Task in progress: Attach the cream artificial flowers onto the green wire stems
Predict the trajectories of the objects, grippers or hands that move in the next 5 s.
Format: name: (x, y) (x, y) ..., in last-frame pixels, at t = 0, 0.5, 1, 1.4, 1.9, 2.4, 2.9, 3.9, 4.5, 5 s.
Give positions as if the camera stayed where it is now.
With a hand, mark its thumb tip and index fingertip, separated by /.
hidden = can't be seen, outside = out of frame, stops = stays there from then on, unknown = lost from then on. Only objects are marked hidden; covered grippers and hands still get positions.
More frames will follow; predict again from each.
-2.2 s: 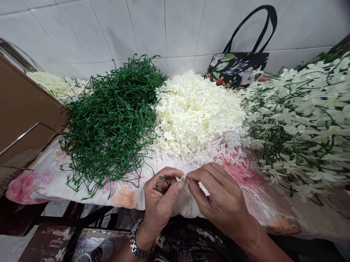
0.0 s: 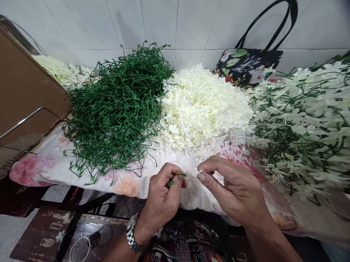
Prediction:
green wire stem: (173, 181) (174, 186) (177, 187) (177, 187) (174, 184) (176, 187) (176, 186) (178, 187) (177, 186) (176, 179)
cream artificial flower: (200, 172) (193, 177) (189, 173) (187, 172) (185, 172) (192, 176) (193, 176) (187, 175) (186, 175) (195, 179)
left hand: (180, 175)/(185, 178) (181, 180)/(188, 186) (181, 176)/(189, 184) (181, 176)/(188, 184) (179, 176)/(186, 182) (182, 179)/(191, 185) (183, 178)/(192, 183) (181, 175)/(185, 184) (180, 175)/(184, 183) (172, 165)/(180, 165)
right hand: (202, 174)/(201, 179) (199, 177)/(194, 181) (195, 173)/(191, 179) (193, 172)/(188, 177) (190, 173)/(187, 174) (200, 177)/(195, 179) (199, 177)/(194, 180) (191, 173)/(190, 180) (191, 174)/(188, 180) (203, 183)/(197, 183)

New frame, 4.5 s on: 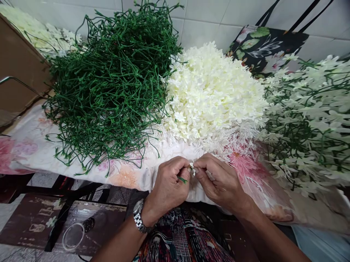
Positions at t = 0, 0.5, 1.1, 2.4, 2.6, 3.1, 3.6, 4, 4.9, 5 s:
green wire stem: (182, 179) (183, 173) (185, 165) (193, 122) (189, 124) (173, 165) (176, 173) (175, 170) (198, 170) (200, 171)
cream artificial flower: (192, 168) (203, 173) (194, 202) hidden hidden (172, 209) (184, 223) (183, 221) (208, 219) (210, 219)
cream artificial flower: hidden hidden hidden hidden (192, 119) (200, 169) (198, 170) (201, 169) (211, 173) (211, 172)
left hand: (185, 168)/(190, 176) (179, 156)/(188, 158) (190, 156)/(197, 157) (186, 122)/(194, 123) (188, 122)/(193, 126) (201, 168)/(196, 166) (199, 171)/(198, 171) (202, 169)/(198, 171) (194, 173)/(202, 177) (196, 171)/(202, 179)
right hand: (199, 167)/(195, 173) (213, 178)/(205, 177) (214, 164)/(214, 171) (227, 150)/(226, 153) (230, 150)/(229, 151) (215, 173)/(207, 176) (208, 175)/(200, 178) (209, 175)/(205, 174) (219, 172)/(213, 179) (219, 171)/(214, 177)

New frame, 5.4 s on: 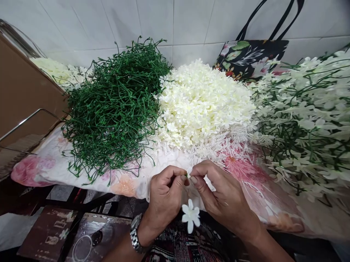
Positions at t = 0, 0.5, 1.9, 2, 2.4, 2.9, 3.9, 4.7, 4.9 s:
green wire stem: (185, 176) (181, 173) (182, 176) (181, 176) (176, 178) (180, 180) (184, 178) (183, 173) (183, 177)
cream artificial flower: (191, 215) (190, 206) (181, 210) (181, 209) (169, 213) (174, 214) (190, 220) (194, 216) (195, 207)
cream artificial flower: (189, 176) (184, 170) (187, 175) (185, 175) (181, 181) (185, 183) (187, 178) stops
left hand: (182, 176)/(188, 182) (180, 173)/(184, 179) (186, 180)/(185, 178) (185, 178)/(184, 179) (180, 178)/(178, 180) (179, 179)/(183, 180) (179, 177)/(187, 182) (178, 175)/(185, 181) (180, 177)/(187, 179)
right hand: (195, 176)/(193, 182) (188, 172)/(186, 176) (192, 175)/(190, 178) (191, 177)/(188, 179) (190, 186)/(183, 184) (191, 179)/(186, 183) (192, 176)/(189, 181) (190, 173)/(186, 178) (192, 176)/(188, 181)

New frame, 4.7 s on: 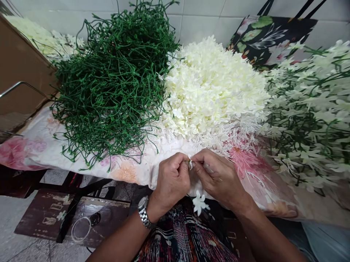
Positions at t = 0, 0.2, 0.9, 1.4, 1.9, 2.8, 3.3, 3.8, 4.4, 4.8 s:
green wire stem: (188, 162) (189, 166) (188, 165) (183, 164) (182, 176) (195, 170) hidden hidden hidden hidden
cream artificial flower: (200, 203) (201, 194) (195, 204) (187, 203) (164, 210) (246, 175) hidden hidden hidden hidden
cream artificial flower: (190, 164) (192, 167) (192, 166) (189, 163) (190, 174) (229, 154) hidden hidden hidden hidden
left hand: (184, 163)/(191, 170) (185, 165)/(193, 167) (184, 165)/(189, 175) (185, 161)/(186, 171) (195, 170)/(186, 179) (186, 164)/(191, 151) (185, 162)/(191, 161) (171, 157)/(180, 157) (135, 134)/(140, 138) (141, 138)/(150, 140)
right hand: (197, 161)/(193, 166) (200, 164)/(196, 169) (197, 165)/(194, 169) (204, 166)/(199, 162) (200, 175)/(193, 179) (240, 154)/(231, 161) outside unknown

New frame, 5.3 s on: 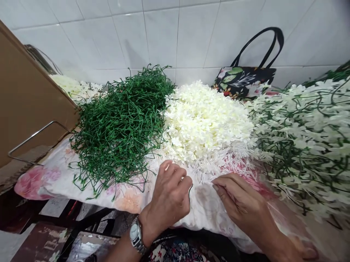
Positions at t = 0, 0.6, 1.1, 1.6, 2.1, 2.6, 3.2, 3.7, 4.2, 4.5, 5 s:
cream artificial flower: hidden hidden (201, 189) (206, 204) (199, 209) (201, 211) (194, 200) (194, 201) (195, 211) (202, 223) (215, 203)
left hand: (181, 183)/(188, 189) (186, 155)/(190, 160) (199, 187)/(198, 192) (201, 204)/(209, 200) (195, 201)/(203, 198) (199, 208)/(201, 195) (187, 201)/(185, 207) (189, 203)/(195, 209) (190, 207)/(195, 214) (198, 217)/(204, 225) (177, 177)/(186, 180)
right hand: (218, 186)/(212, 186) (223, 183)/(219, 182) (222, 202)/(220, 205) (215, 212)/(208, 217) (206, 218)/(203, 223) (207, 219)/(205, 223) (205, 208)/(200, 211) (203, 202)/(199, 209) (203, 209)/(197, 215) (207, 220)/(202, 217) (221, 206)/(218, 208)

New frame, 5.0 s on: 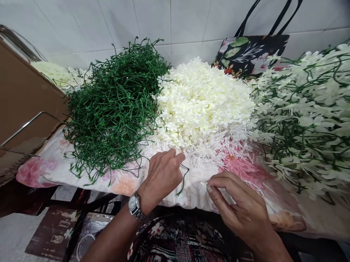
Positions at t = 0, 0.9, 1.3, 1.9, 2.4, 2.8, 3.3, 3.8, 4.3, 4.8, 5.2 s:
green wire stem: (185, 173) (179, 178) (172, 190) (172, 236) (178, 201) (182, 195) (179, 192) (175, 190) (173, 218) (171, 187) (171, 188)
cream artificial flower: (207, 185) (190, 202) (175, 214) (188, 203) (186, 203) (189, 198) (186, 193) (181, 188) (179, 186) (176, 182) (176, 185)
left hand: (170, 162)/(180, 165) (168, 185)/(179, 183) (174, 172)/(173, 179) (180, 195)/(184, 202) (181, 197)/(190, 206) (180, 193)/(191, 203) (179, 190)/(188, 199) (179, 187)/(183, 195) (178, 186)/(179, 195) (175, 182)/(182, 188) (177, 183)/(182, 190)
right hand: (212, 188)/(209, 190) (197, 197)/(191, 198) (188, 212)/(175, 213) (193, 195)/(192, 203) (192, 198)/(190, 204) (192, 193)/(190, 199) (188, 191)/(187, 195) (186, 187)/(182, 189) (186, 188)/(179, 192) (182, 182)/(177, 187) (182, 181)/(178, 187)

